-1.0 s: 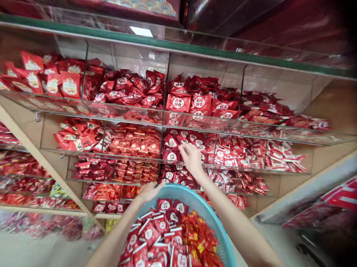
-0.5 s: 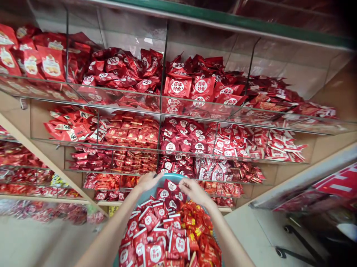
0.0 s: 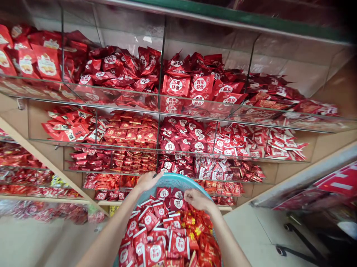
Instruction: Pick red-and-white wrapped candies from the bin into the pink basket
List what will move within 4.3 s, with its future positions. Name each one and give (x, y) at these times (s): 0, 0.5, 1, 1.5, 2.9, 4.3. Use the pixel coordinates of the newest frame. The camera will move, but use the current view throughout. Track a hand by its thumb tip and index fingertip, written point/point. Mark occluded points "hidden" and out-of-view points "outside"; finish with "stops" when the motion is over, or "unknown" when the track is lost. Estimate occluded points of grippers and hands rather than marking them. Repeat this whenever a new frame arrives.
right hand: (188, 199)/(188, 203) (183, 196)/(182, 194) (170, 211)/(169, 216) (172, 202)/(173, 206) (143, 201)/(146, 208) unknown

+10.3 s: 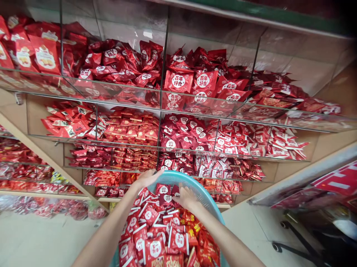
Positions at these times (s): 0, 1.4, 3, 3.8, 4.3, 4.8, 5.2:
blue plastic basket of candies: (169, 224) (173, 216) hidden (174, 209) (168, 217) (171, 212) (170, 206)
red candy with white heart label: hidden hidden (182, 137) (177, 140) (178, 180) (176, 189) (175, 188)
right hand: (174, 196)/(179, 186) (192, 144)/(195, 136) (182, 141)/(182, 138) (181, 139)/(184, 138) (186, 178)/(188, 178) (183, 184)/(184, 181) (187, 158)/(185, 160)

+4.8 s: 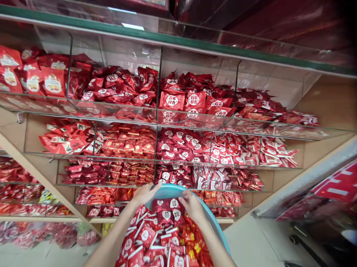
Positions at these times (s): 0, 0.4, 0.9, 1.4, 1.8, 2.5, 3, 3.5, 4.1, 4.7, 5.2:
blue plastic basket of candies: (170, 231) (169, 224) (172, 221) (174, 223) (174, 229) (171, 238) (171, 236) (174, 231) (173, 227) (171, 237) (171, 236)
red candy with white heart label: hidden hidden (179, 136) (178, 137) (177, 138) (171, 215) (171, 221) stops
red-and-white wrapped candy: hidden hidden hidden hidden hidden hidden hidden (165, 148) (163, 147) (170, 185) (170, 203)
right hand: (182, 198)/(182, 195) (185, 171)/(183, 173) (180, 139)/(183, 146) (178, 139)/(181, 144) (180, 143)/(181, 147) (179, 213)/(179, 214) (174, 213)/(179, 214) (169, 157)/(170, 156) (162, 145)/(161, 146) (175, 180)/(174, 182) (175, 201)/(174, 203)

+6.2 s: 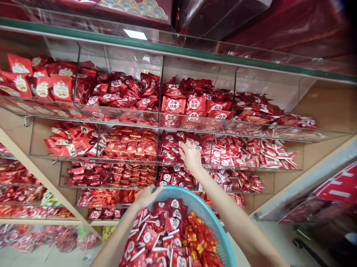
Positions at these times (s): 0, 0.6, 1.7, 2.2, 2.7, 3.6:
blue plastic basket of candies: (175, 231) (174, 239) (172, 236) (175, 231) stops
red-and-white wrapped candy: (182, 147) (184, 165) (158, 210) stops
right hand: (181, 148)/(180, 147) (190, 173)/(187, 168) (165, 213)/(163, 214) (184, 147)/(181, 146) (187, 151)/(184, 150) (185, 150)/(186, 152)

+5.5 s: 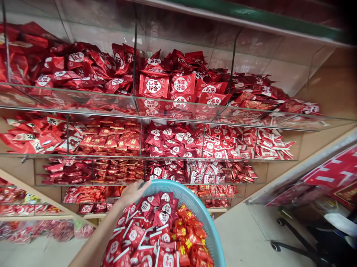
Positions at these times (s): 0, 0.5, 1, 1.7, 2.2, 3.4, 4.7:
blue plastic basket of candies: (162, 228) (159, 235) (161, 225) (158, 219) (160, 224) (159, 232) (162, 225)
red-and-white wrapped candy: hidden hidden hidden hidden (175, 136) (146, 201) hidden

